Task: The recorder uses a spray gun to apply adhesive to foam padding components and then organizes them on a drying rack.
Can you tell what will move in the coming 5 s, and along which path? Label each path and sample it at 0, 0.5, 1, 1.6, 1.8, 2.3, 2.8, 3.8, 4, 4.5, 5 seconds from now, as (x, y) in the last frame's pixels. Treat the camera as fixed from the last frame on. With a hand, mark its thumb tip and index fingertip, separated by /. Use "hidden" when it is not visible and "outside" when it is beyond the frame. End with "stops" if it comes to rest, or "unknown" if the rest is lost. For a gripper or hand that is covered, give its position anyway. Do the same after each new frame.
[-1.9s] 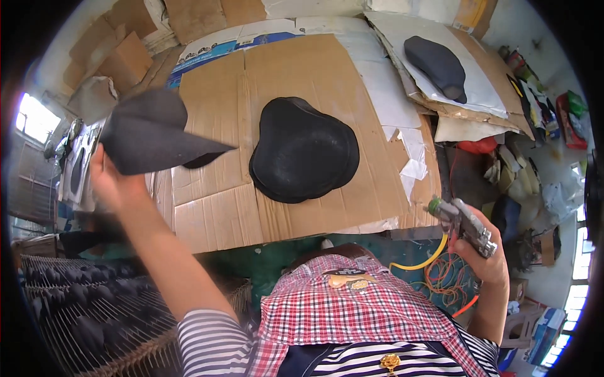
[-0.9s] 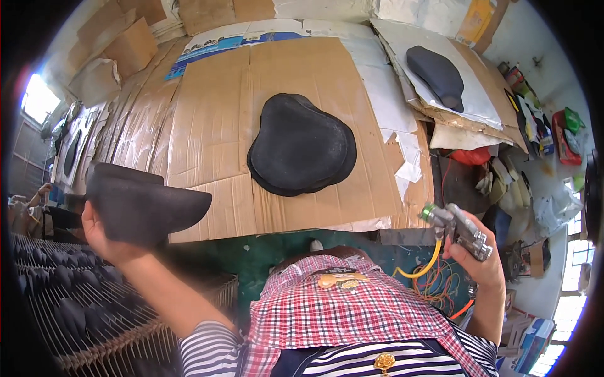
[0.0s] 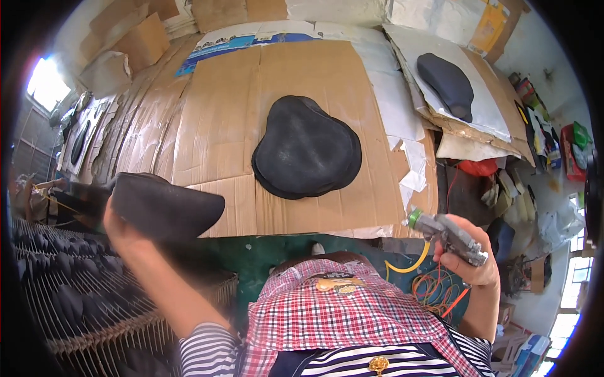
metal spray gun with green nozzle: (448, 236) (455, 221) (453, 225) (327, 181) (302, 176) (283, 186) (226, 248) (249, 253) (344, 208) (394, 199) (378, 193)
black saddle-shaped foam pad: (165, 207) (172, 207) (159, 209) (40, 234) (43, 279) hidden hidden hidden hidden hidden hidden
black saddle-shaped foam pad: (306, 148) (306, 148) (306, 148) (306, 148) (306, 148) (306, 148) (306, 148) (306, 148) (306, 148) (296, 149) (247, 101)
left hand: (115, 194)/(122, 186) (119, 188)/(119, 192) (106, 191)/(110, 190) unknown
right hand: (442, 259)/(440, 218) (445, 251)/(447, 209) (449, 246)/(447, 204) (335, 193)/(318, 180) (310, 188)/(293, 177) (289, 194)/(280, 191) (231, 261)/(225, 252) (257, 269)/(249, 257) (343, 230)/(332, 207) (391, 213)/(387, 195) (373, 208)/(367, 189)

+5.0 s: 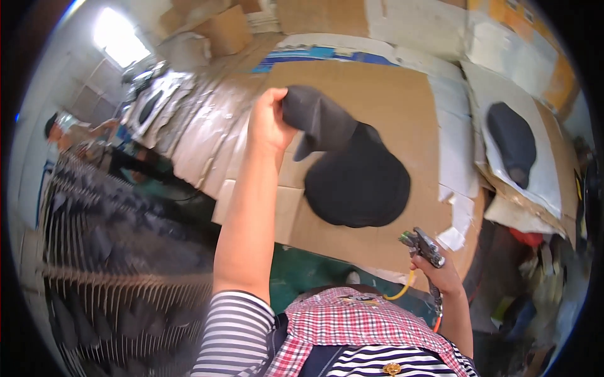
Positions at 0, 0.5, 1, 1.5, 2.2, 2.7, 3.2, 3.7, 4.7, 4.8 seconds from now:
metal spray gun with green nozzle: (424, 246) (330, 245) (257, 257) (311, 262) (447, 299) (419, 341) (425, 348) (452, 280) (464, 277) (458, 283)
black saddle-shaped foam pad: (319, 119) (51, 108) (55, 306) (53, 325) stops
right hand: (414, 260)/(415, 238) (333, 255)/(328, 235) (258, 275)/(253, 255) (309, 278)/(303, 255) (433, 313)/(442, 284) (402, 354)/(423, 318) (405, 356)/(426, 328) (431, 295)/(444, 270) (450, 299)/(456, 265) (448, 307)/(452, 271)

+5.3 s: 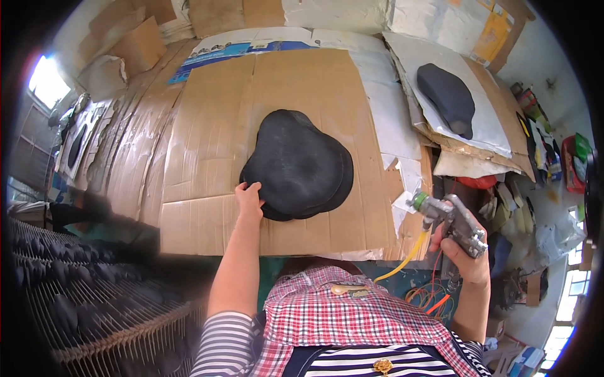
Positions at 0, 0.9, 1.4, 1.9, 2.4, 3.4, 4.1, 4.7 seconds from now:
metal spray gun with green nozzle: (450, 220) (290, 198) (266, 238) (399, 230) (455, 289) (442, 309) (437, 305) (449, 255)
black saddle-shaped foam pad: (296, 164) (106, 256) outside (131, 322) (144, 309) (144, 304) (151, 308) (134, 299)
left hand: (259, 184)/(248, 181) (76, 210)/(61, 189) (88, 358)/(75, 352) (94, 332)/(92, 317) (95, 290)/(93, 288) (104, 285)/(104, 279) (107, 284)/(109, 279) (96, 280)/(98, 270)
right hand: (443, 244)/(444, 204) (297, 209)/(282, 194) (276, 246)/(275, 244) (394, 257)/(388, 218) (439, 309)/(449, 270) (429, 327)/(438, 286) (424, 328)/(431, 280) (442, 280)/(442, 239)

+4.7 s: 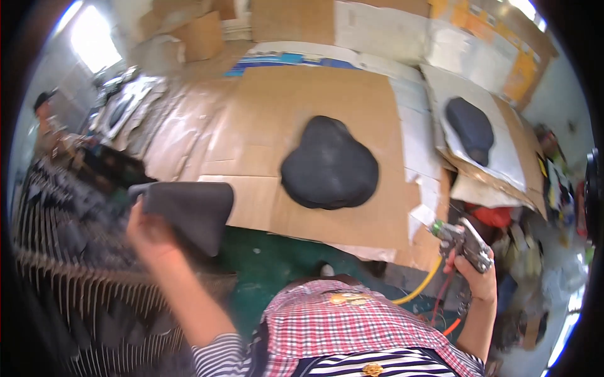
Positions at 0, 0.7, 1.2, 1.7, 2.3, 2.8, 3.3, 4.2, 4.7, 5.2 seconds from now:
metal spray gun with green nozzle: (462, 241) (300, 187) (239, 192) (187, 198) (227, 220) (397, 231) (394, 225) (273, 195) (225, 210) (237, 210)
black saddle-shaped foam pad: (329, 165) (329, 165) (329, 165) (329, 165) (329, 165) (334, 167) (339, 149) (43, 108) hidden hidden
right hand: (456, 261)/(458, 228) (305, 195)/(297, 193) (241, 201)/(240, 200) (188, 207)/(190, 207) (225, 234)/(225, 229) (390, 240)/(393, 226) (387, 234)/(391, 219) (271, 207)/(268, 201) (223, 222)/(221, 216) (236, 221)/(233, 215)

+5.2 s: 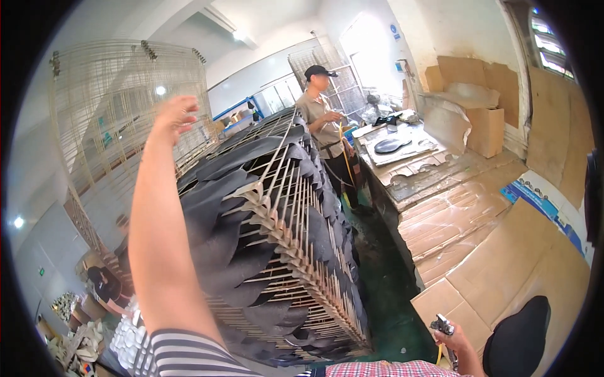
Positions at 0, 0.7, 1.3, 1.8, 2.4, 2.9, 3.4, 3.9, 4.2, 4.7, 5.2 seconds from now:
left hand: (195, 98)/(192, 98) (473, 303)/(476, 294) (464, 329)/(468, 320) (455, 340)/(458, 331) (472, 350)/(475, 344) (483, 334)/(486, 323) (485, 334)/(486, 331) (492, 332)/(489, 327) (482, 335)/(480, 331) (474, 330)/(472, 326) (493, 333)/(488, 333)

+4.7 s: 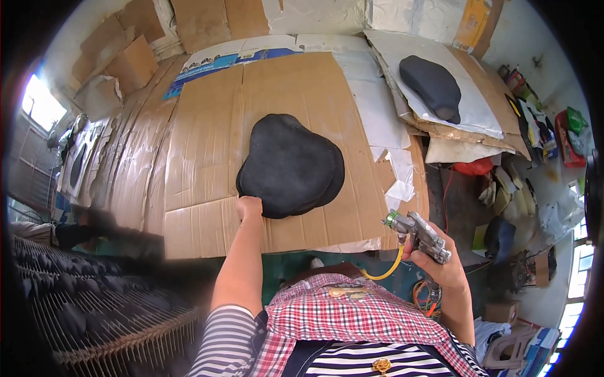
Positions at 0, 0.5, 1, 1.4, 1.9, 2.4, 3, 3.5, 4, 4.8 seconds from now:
metal spray gun with green nozzle: (419, 234) (427, 241) (428, 246) (432, 243) (454, 246) (419, 208) (430, 238) (429, 229) (443, 232) (427, 207)
black saddle-shaped foam pad: (289, 166) (307, 165) (306, 163) (290, 145) (179, 183) (167, 227) (170, 219) (167, 221) (168, 216) (143, 221)
left hand: (257, 202)/(252, 202) (272, 187)/(269, 191) (268, 180)/(266, 180) (230, 106)/(230, 103) (126, 183)/(126, 178) (121, 216)/(121, 208) (124, 214)/(125, 205) (122, 222)/(122, 214) (122, 220)/(122, 211) (114, 226)/(115, 220)
right hand: (410, 258)/(409, 227) (415, 263)/(418, 232) (418, 266)/(421, 232) (424, 262)/(426, 227) (443, 269)/(445, 229) (410, 230)/(410, 198) (418, 266)/(418, 220) (421, 249)/(419, 215) (432, 254)/(434, 218) (420, 226)/(419, 199)

